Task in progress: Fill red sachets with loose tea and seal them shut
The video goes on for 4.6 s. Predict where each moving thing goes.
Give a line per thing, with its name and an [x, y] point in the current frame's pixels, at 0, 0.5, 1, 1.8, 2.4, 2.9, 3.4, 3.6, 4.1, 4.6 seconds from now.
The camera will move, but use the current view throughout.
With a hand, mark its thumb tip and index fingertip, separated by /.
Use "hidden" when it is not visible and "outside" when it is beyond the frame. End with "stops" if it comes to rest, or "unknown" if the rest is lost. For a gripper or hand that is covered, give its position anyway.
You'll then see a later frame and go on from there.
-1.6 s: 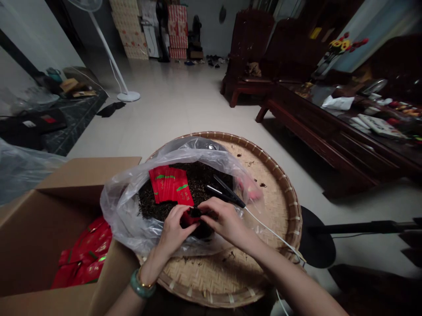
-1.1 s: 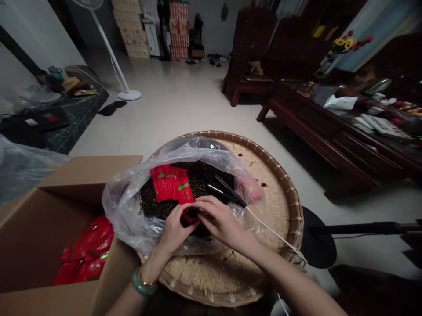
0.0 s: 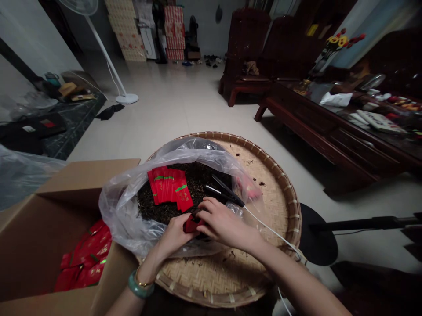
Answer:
black handheld heat sealer: [225, 191] [225, 191] [225, 191] [225, 191] [225, 191] [225, 191] [221, 189] [221, 191] [218, 197] [205, 207]
left hand: [199, 230]/[196, 226] [199, 227]/[198, 224] [200, 228]/[199, 223] [205, 236]/[205, 222] [209, 228]/[205, 222] [206, 223]/[203, 216] [205, 219]/[201, 212] [205, 219]/[201, 211] [205, 219]/[202, 212] [206, 222]/[202, 218]
right hand: [199, 228]/[198, 221] [210, 217]/[210, 220] [201, 221]/[199, 223] [192, 211]/[201, 217] [192, 207]/[196, 211] [205, 196]/[205, 201] [226, 196]/[223, 182] [222, 199]/[219, 182] [219, 206]/[214, 190] [207, 212]/[202, 205]

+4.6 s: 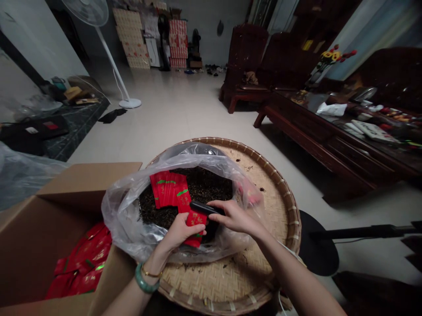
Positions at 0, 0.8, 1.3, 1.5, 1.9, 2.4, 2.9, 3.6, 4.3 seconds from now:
red foil sachet: [195, 226] [197, 227] [197, 224] [198, 225] [199, 227] [46, 246] hidden hidden hidden
red foil sachet: [183, 196] [183, 196] [183, 196] [183, 196] [183, 196] [183, 196] [185, 199] [197, 207] [197, 206]
black handheld heat sealer: [210, 210] [208, 210] [219, 198] [222, 202] stops
left hand: [207, 226]/[203, 222] [208, 229]/[204, 225] [207, 228]/[204, 224] [209, 232]/[205, 227] [210, 234]/[205, 230] [142, 221]/[148, 184] [169, 194]/[168, 192] [199, 212]/[198, 207] [201, 210]/[196, 201]
right hand: [209, 216]/[203, 209] [208, 216]/[204, 209] [218, 203]/[218, 192] [202, 204]/[203, 199] [201, 201]/[204, 211] [198, 204]/[198, 207] [197, 207]/[192, 205] [221, 195]/[212, 185] [210, 205]/[209, 188]

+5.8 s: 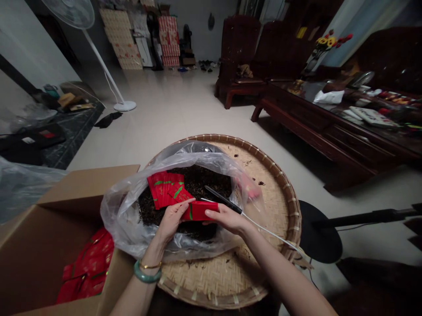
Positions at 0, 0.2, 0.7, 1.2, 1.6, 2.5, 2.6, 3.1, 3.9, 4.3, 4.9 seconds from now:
red foil sachet: [200, 211] [199, 211] [195, 211] [188, 206] [186, 205] [187, 205] [187, 206] [191, 212] stops
handful of loose tea leaves: hidden hidden hidden hidden hidden [212, 214] [213, 212] [209, 208] [206, 206] hidden hidden
left hand: [189, 203]/[196, 199] [186, 201]/[191, 197] [196, 217]/[199, 201] [191, 210]/[188, 196] [189, 209]/[186, 196] [190, 210]/[186, 196] [190, 211]/[188, 196] [194, 217]/[195, 200] stops
right hand: [205, 212]/[195, 207] [210, 200]/[196, 209] [210, 196]/[198, 210] [205, 231]/[195, 218] [206, 224]/[198, 217] [209, 204]/[203, 204] [211, 201]/[205, 203] [205, 205]/[201, 199] [209, 215]/[201, 204] [207, 210]/[198, 205] [201, 221]/[196, 194]

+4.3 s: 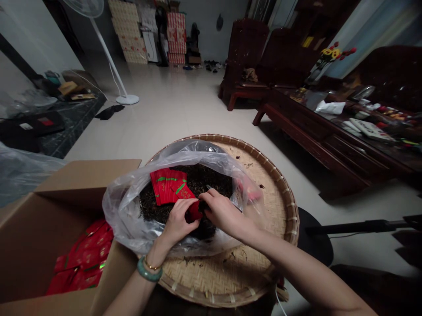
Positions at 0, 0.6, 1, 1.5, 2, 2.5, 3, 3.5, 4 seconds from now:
red foil sachet: [194, 211] [192, 210] [193, 210] [192, 210] [192, 211] [192, 213] [192, 212] [186, 207] [186, 206]
left hand: [196, 216]/[199, 201] [195, 216]/[197, 199] [195, 215]/[197, 200] [196, 215]/[196, 201] [195, 216]/[196, 202] [197, 219]/[198, 203] [195, 217]/[197, 202] [189, 209]/[185, 196] [189, 209]/[186, 197]
right hand: [210, 208]/[201, 204] [203, 219]/[200, 193] [207, 210]/[200, 202] [201, 212]/[198, 209] [200, 210]/[197, 210] [195, 218]/[196, 210] [202, 208]/[197, 207] [206, 217]/[200, 212] [205, 214]/[201, 212]

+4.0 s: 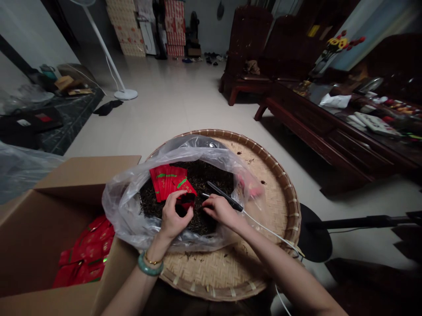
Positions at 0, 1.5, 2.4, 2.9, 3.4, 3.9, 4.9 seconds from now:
red foil sachet: [186, 203] [193, 208] [202, 204] [201, 210] [203, 210] [200, 219] [192, 214]
black handheld heat sealer: [225, 197] [225, 197] [225, 197] [225, 197] [225, 197] [225, 197] [213, 202]
left hand: [189, 205]/[186, 193] [198, 211]/[195, 197] [201, 217]/[199, 206] [204, 227]/[205, 208] [202, 227]/[205, 213] [206, 226]/[206, 216] [204, 217]/[202, 210]
right hand: [205, 210]/[201, 208] [194, 220]/[197, 210] [209, 198]/[209, 206] [204, 201]/[207, 208] [201, 200]/[207, 197] [195, 206]/[206, 213] [214, 211]/[208, 195]

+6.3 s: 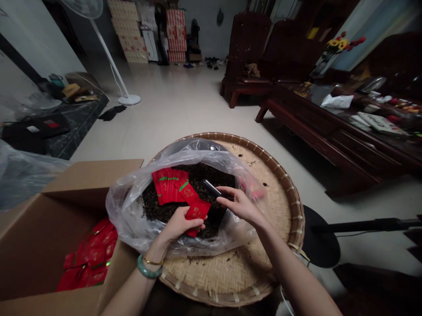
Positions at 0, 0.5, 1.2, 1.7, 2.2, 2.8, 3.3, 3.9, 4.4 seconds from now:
red foil sachet: [196, 216] [198, 220] [100, 216] hidden hidden hidden hidden hidden hidden
red foil sachet: [187, 191] [187, 191] [187, 191] [184, 194] [197, 198] [198, 203] [197, 203] [200, 206] [200, 209]
black handheld heat sealer: [218, 193] hidden hidden [240, 214] stops
left hand: [205, 221]/[203, 216] [207, 228]/[205, 223] [125, 231]/[143, 182] [178, 196]/[164, 183] [193, 201]/[190, 199] [196, 203]/[193, 201] [185, 196]/[191, 193] stops
right hand: [216, 199]/[213, 190] [201, 201]/[202, 199] [202, 195]/[200, 195] [196, 198]/[194, 198] [212, 197]/[210, 182] [211, 200]/[206, 204] [208, 206]/[206, 206] [211, 201]/[204, 203] [213, 201]/[199, 209]

